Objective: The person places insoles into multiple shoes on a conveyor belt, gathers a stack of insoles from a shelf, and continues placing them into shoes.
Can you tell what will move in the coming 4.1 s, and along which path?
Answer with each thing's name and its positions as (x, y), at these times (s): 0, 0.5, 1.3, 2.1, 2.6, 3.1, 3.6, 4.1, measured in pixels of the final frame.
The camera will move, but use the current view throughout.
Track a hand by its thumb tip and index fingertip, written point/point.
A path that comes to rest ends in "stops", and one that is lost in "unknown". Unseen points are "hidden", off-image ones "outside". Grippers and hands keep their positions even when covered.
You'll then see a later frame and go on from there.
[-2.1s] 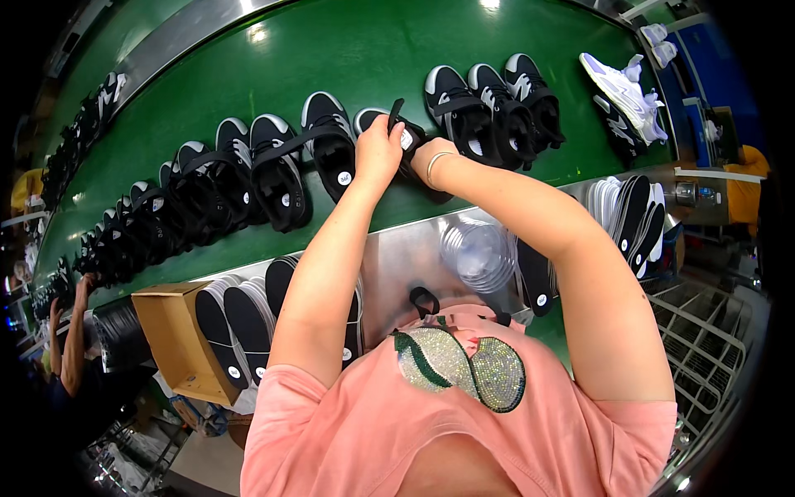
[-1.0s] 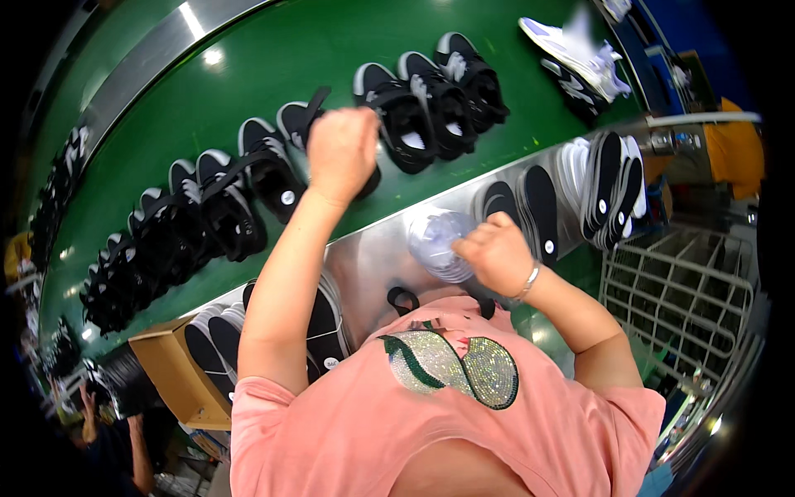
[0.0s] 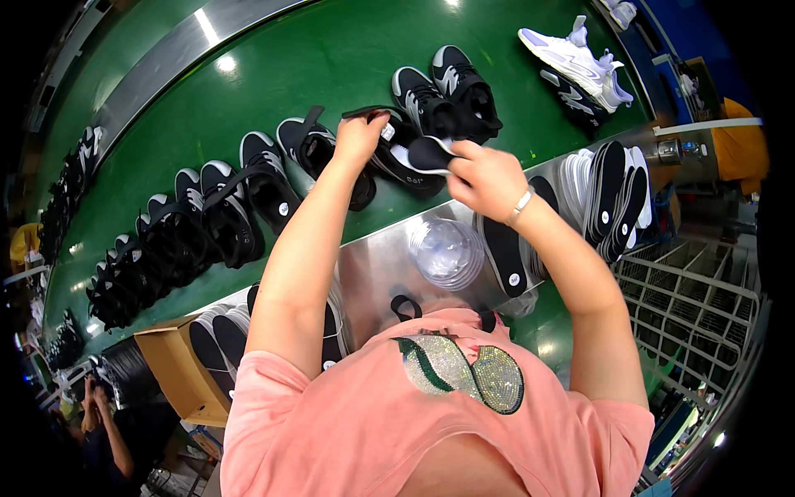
black and grey sneaker: (395, 152) (390, 155) (387, 157) (390, 160) (389, 142) (372, 137) stops
black and grey sneaker: (425, 104) (425, 104) (425, 104) (425, 104) (425, 104) (432, 124) (439, 130) (456, 137)
black and grey sneaker: (466, 92) (466, 92) (466, 92) (466, 92) (466, 92) (466, 92) (504, 84) (497, 91)
black insole: (430, 155) (410, 166) hidden (411, 179) (394, 156) (377, 153) stops
left hand: (387, 115)/(384, 110) (386, 130)/(390, 130) (382, 124)/(380, 134) (392, 126)/(390, 138) (368, 110)/(367, 97) (434, 130)/(434, 96) (443, 138)/(439, 102) (442, 142)/(445, 111)
right hand: (457, 179)/(462, 175) (430, 188)/(432, 174) (408, 186)/(409, 180) (397, 147)/(396, 157) (498, 238)/(497, 238) (512, 165)/(507, 152) (496, 119)/(491, 107) (470, 112)/(484, 123)

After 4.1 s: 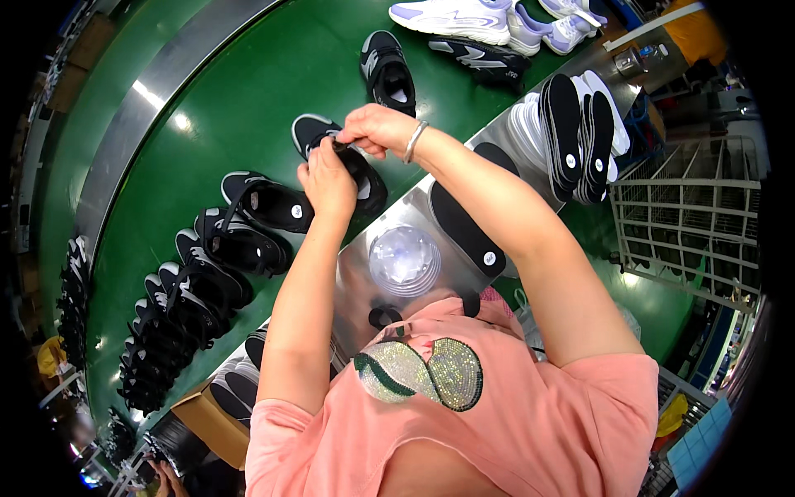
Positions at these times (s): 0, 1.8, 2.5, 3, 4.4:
black and grey sneaker: (340, 164) (340, 164) (340, 168) (317, 172) (278, 175)
black insole: (467, 229) hidden (358, 175) (326, 176) (296, 182)
black insole: hidden hidden hidden (499, 166) (420, 104)
left hand: (340, 167)/(326, 137) (321, 144)/(318, 145) (321, 146)/(317, 148) (277, 150)/(268, 138) (352, 103)/(371, 108)
right hand: (339, 136)/(358, 140) (367, 182)/(366, 179) (367, 205)/(370, 196) (394, 201)/(398, 202) (414, 115)/(415, 111)

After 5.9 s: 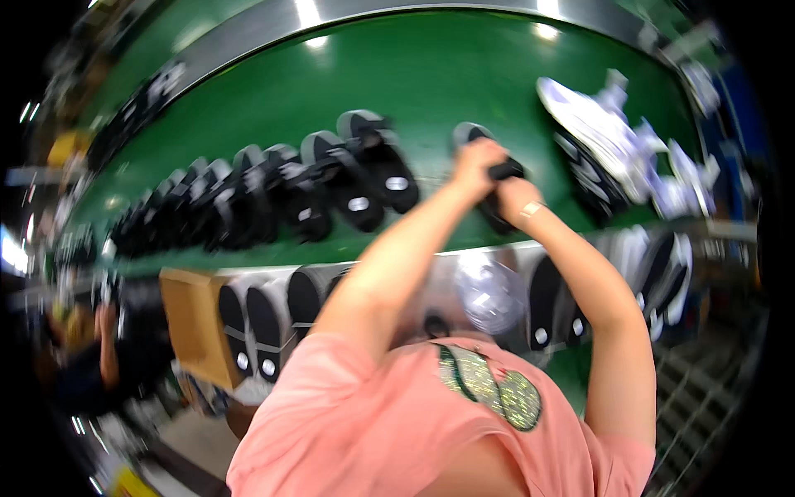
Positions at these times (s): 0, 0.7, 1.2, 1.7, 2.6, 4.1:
black and grey sneaker: (491, 176) (494, 174) (497, 178) (490, 186) (420, 157) (420, 157)
black and grey sneaker: (590, 178) (590, 178) (590, 178) (590, 178) (551, 182) (521, 188)
black insole: hidden hidden hidden (499, 208) (435, 169) (435, 169)
black insole: hidden hidden hidden (554, 304) (554, 304) (529, 209)
left hand: (500, 170)/(504, 160) (512, 145)/(504, 147) (515, 190)/(510, 171) (490, 149)/(486, 146) (539, 208)/(534, 169) (512, 158)/(505, 150)
right hand: (499, 199)/(501, 199) (514, 211)/(517, 196) (514, 172)/(509, 176) (508, 181)/(503, 188) (562, 203)/(564, 185) (545, 240)/(548, 227)

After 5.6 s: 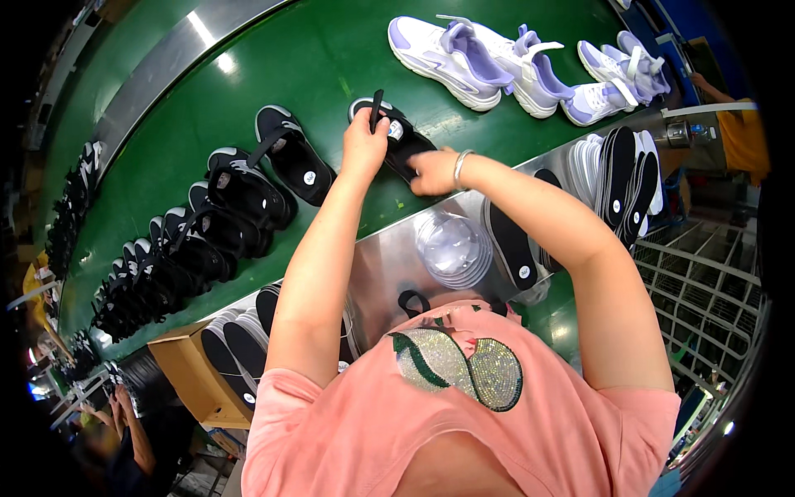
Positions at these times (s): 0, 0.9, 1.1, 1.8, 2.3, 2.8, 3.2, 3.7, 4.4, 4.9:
black and grey sneaker: (397, 140) (379, 154) (379, 154) (379, 154) (379, 154) (379, 154) hidden hidden hidden hidden
black insole: (409, 154) (394, 169) (394, 169) hidden hidden hidden hidden hidden hidden hidden
stack of clear plastic shoe inserts: (453, 248) (453, 248) (456, 242) (216, 368) (286, 400) hidden hidden hidden hidden hidden
stack of black insoles: (511, 246) (511, 246) (511, 246) (511, 246) (511, 246) (585, 315) (529, 253) (512, 207) (529, 218) (529, 218)
stack of black insoles: (547, 199) (547, 199) (560, 217) (561, 213) (565, 227) (572, 306) (544, 280) (527, 210) (542, 223) (542, 223)
clear plastic bag of insoles: hidden hidden hidden hidden hidden (522, 275) (522, 275) (522, 275) (520, 269) (547, 264)
left hand: (386, 121)/(380, 118) (439, 261)/(436, 239) (442, 289)/(444, 274) (240, 372)/(236, 371) (456, 283)/(430, 259) (533, 321)/(527, 300) (502, 250)/(495, 251) (497, 199)/(488, 198) (498, 261)/(488, 268) (538, 262)/(548, 245)
right hand: (419, 185)/(417, 173) (519, 236)/(516, 225) (555, 224)/(574, 207) (554, 230)/(563, 209) (544, 241)/(565, 224) (549, 318)/(543, 304) (529, 289)/(528, 283) (517, 216)/(523, 214) (546, 278)/(548, 275) (559, 268)/(560, 263)

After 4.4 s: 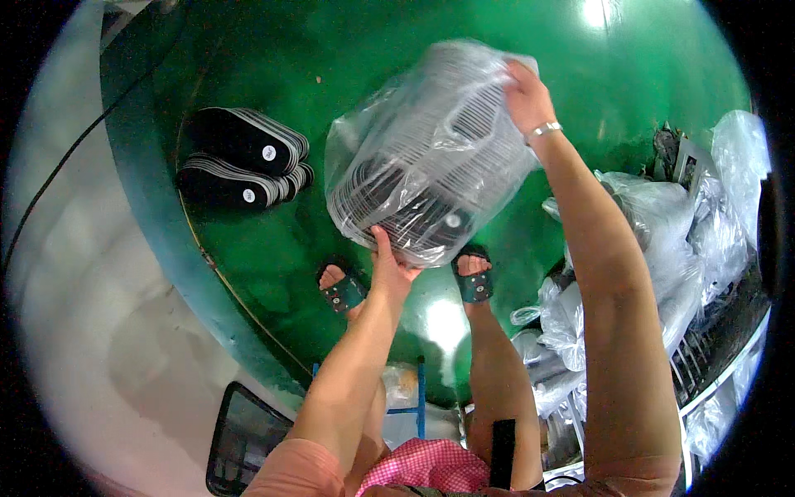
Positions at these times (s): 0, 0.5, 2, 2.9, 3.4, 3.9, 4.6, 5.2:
clear plastic bag of insoles: (431, 155) (418, 134) (471, 312) (404, 302) (416, 244) (437, 228) (429, 225) (429, 227)
left hand: (373, 227)/(396, 222) (395, 171)/(325, 117) (468, 413)/(446, 354) (406, 374)/(405, 361) (321, 269)/(321, 268) (431, 297)/(428, 268) (384, 230)/(364, 231) (377, 219)/(384, 225)
right hand: (504, 80)/(499, 67) (472, 77)/(448, 58) (459, 354)/(456, 355) (449, 374)/(426, 355) (559, 273)/(536, 288) (400, 267)/(385, 237) (395, 220)/(380, 207) (399, 234)/(385, 207)

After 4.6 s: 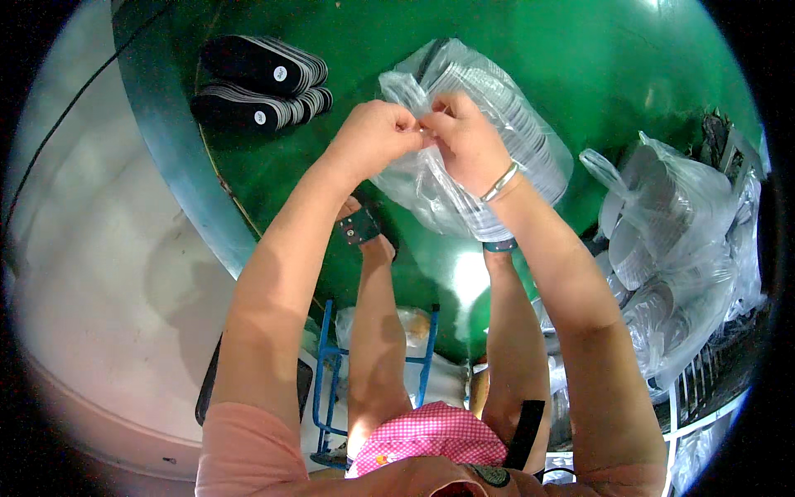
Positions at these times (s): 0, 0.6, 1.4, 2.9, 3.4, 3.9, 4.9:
clear plastic bag of insoles: (472, 139) (472, 138) (460, 140) outside outside hidden hidden
white and lilac sneaker: hidden hidden hidden (170, 434) (170, 434) (170, 434) (105, 409)
left hand: (425, 146)/(405, 146) (419, 132)/(426, 141) (398, 189)/(402, 191) (366, 496)/(360, 483) outside (186, 463)/(188, 455) (87, 401)/(100, 393)
right hand: (438, 136)/(423, 121) (441, 149)/(428, 120) (438, 149)/(412, 126) outside outside unknown

